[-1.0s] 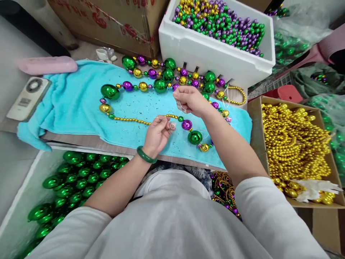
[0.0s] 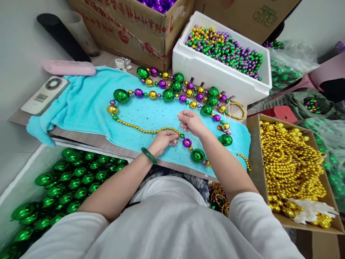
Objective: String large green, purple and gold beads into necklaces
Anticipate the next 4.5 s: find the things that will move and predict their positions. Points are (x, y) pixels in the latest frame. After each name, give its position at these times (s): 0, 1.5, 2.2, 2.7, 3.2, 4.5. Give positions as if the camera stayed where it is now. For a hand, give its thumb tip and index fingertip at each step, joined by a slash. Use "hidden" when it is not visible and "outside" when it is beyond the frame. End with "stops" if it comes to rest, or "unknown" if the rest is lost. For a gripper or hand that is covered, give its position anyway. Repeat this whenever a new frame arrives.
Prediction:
left hand: (180, 136)/(178, 137) (180, 138)/(179, 141) (180, 138)/(178, 141) (176, 143)/(172, 142) (175, 141)/(171, 142) (177, 136)/(177, 140)
right hand: (173, 114)/(181, 119) (175, 118)/(184, 122) (175, 123)/(177, 128) (165, 155)/(166, 156) (166, 152)/(169, 152) (177, 117)/(177, 120)

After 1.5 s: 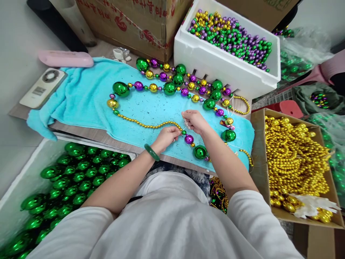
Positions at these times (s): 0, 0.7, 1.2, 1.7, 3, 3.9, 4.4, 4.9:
left hand: (182, 133)/(181, 136) (182, 133)/(180, 135) (178, 138)/(174, 137) (177, 136)/(173, 137) (179, 131)/(179, 135) (181, 129)/(184, 132) stops
right hand: (177, 112)/(186, 116) (177, 117)/(179, 122) (167, 149)/(168, 151) (168, 147)/(171, 147) (180, 111)/(179, 115) (183, 113)/(184, 115) stops

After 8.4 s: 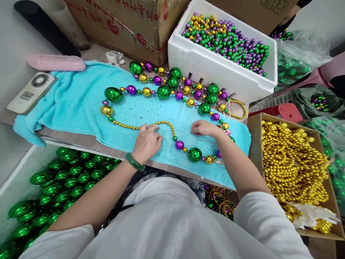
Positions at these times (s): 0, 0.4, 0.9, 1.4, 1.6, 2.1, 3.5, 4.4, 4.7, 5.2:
left hand: (161, 137)/(161, 140) (167, 130)/(167, 135) (174, 127)/(175, 123) (175, 126)/(174, 122) (177, 126)/(175, 126) (177, 128)/(178, 129) (171, 131)/(173, 132) (154, 133)/(154, 136) (165, 124)/(166, 126) (165, 123)/(165, 125)
right hand: (192, 133)/(194, 133) (189, 128)/(190, 129) (184, 127)/(184, 124) (180, 127)/(182, 127) (181, 128)/(183, 129) (179, 127)/(179, 129) (183, 131)/(182, 131) (197, 132)/(196, 133) (191, 124)/(193, 126) (188, 125)/(191, 126)

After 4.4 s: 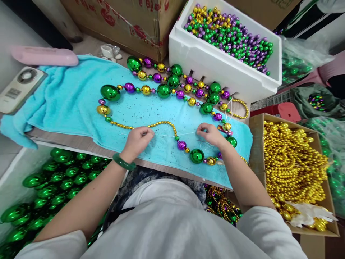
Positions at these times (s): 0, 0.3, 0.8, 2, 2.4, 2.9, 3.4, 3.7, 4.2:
left hand: (154, 134)/(155, 138) (167, 125)/(167, 127) (166, 124)/(166, 126) (170, 127)/(166, 130) (177, 128)/(178, 124) (183, 129)/(184, 130) (183, 127)/(182, 130) (182, 129)/(182, 129) (179, 126)/(183, 128)
right hand: (199, 133)/(198, 133) (194, 125)/(195, 127) (190, 126)/(193, 127) (187, 129)/(191, 129) (187, 130)/(186, 126) (182, 125)/(183, 126) (182, 129)/(182, 131) (182, 132)/(180, 135) (179, 131)/(177, 128)

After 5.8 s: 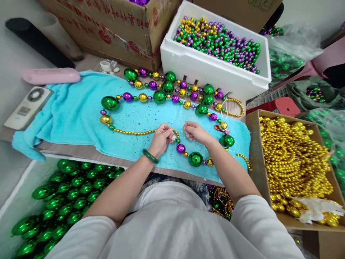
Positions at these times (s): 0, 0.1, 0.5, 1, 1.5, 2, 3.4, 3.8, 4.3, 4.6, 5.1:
green, purple and gold bead necklace: (160, 97) (159, 97) (175, 102) (216, 125) (186, 109) (188, 107) (179, 103) (178, 103) (181, 104) (179, 105) (182, 106)
small thread snips with loop strap: hidden hidden (250, 170) (240, 163) (233, 159) (229, 163) (225, 157) (225, 157) (236, 156) (250, 170) (248, 167)
left hand: (175, 128)/(170, 130) (174, 126)/(170, 128) (171, 125)/(171, 119) (189, 152)/(180, 150) (200, 146)/(192, 143) (206, 145)/(197, 141) (204, 144)/(202, 146) (204, 144)/(202, 146) (210, 150)/(205, 151) (209, 146)/(204, 146) (208, 139)/(202, 136)
right hand: (183, 130)/(186, 128) (182, 130)/(184, 129) (170, 120)/(166, 125) (185, 145)/(188, 160) (233, 158)/(230, 159) (228, 165)/(228, 166) (205, 155)/(196, 152) (203, 154)/(195, 153) (207, 150)/(203, 149) (224, 165)/(223, 168) (221, 158)/(222, 155)

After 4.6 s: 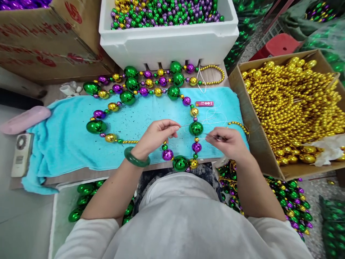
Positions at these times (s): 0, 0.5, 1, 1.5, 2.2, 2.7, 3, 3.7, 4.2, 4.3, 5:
green, purple and gold bead necklace: (127, 98) (130, 97) (122, 97) (122, 95) (124, 90) (122, 89) (121, 92) (122, 92) (124, 92) (125, 92) (126, 90)
small thread snips with loop strap: (217, 137) (223, 134) (220, 127) stops
pink lighter: (204, 104) (204, 104) (204, 104) (204, 104) (201, 104) (198, 107) (187, 117) (187, 124) (187, 118) (188, 118) (187, 114)
left hand: (181, 127)/(181, 129) (175, 120)/(174, 120) (164, 126)/(164, 117) (169, 129)/(170, 128) (158, 119)/(160, 121) (162, 114)/(162, 117) (166, 117)/(164, 117) (171, 123)/(170, 123) (176, 125)/(173, 123) (177, 126)/(175, 123) (178, 129)/(175, 122)
right hand: (206, 140)/(207, 144) (206, 134)/(208, 131) (163, 143)/(167, 137) (173, 133)/(171, 131) (204, 106)/(202, 102) (195, 108)/(197, 104) (185, 118)/(184, 114) (186, 115)/(182, 129) (174, 125)/(181, 126) (175, 125)/(183, 126) (184, 113)/(181, 122)

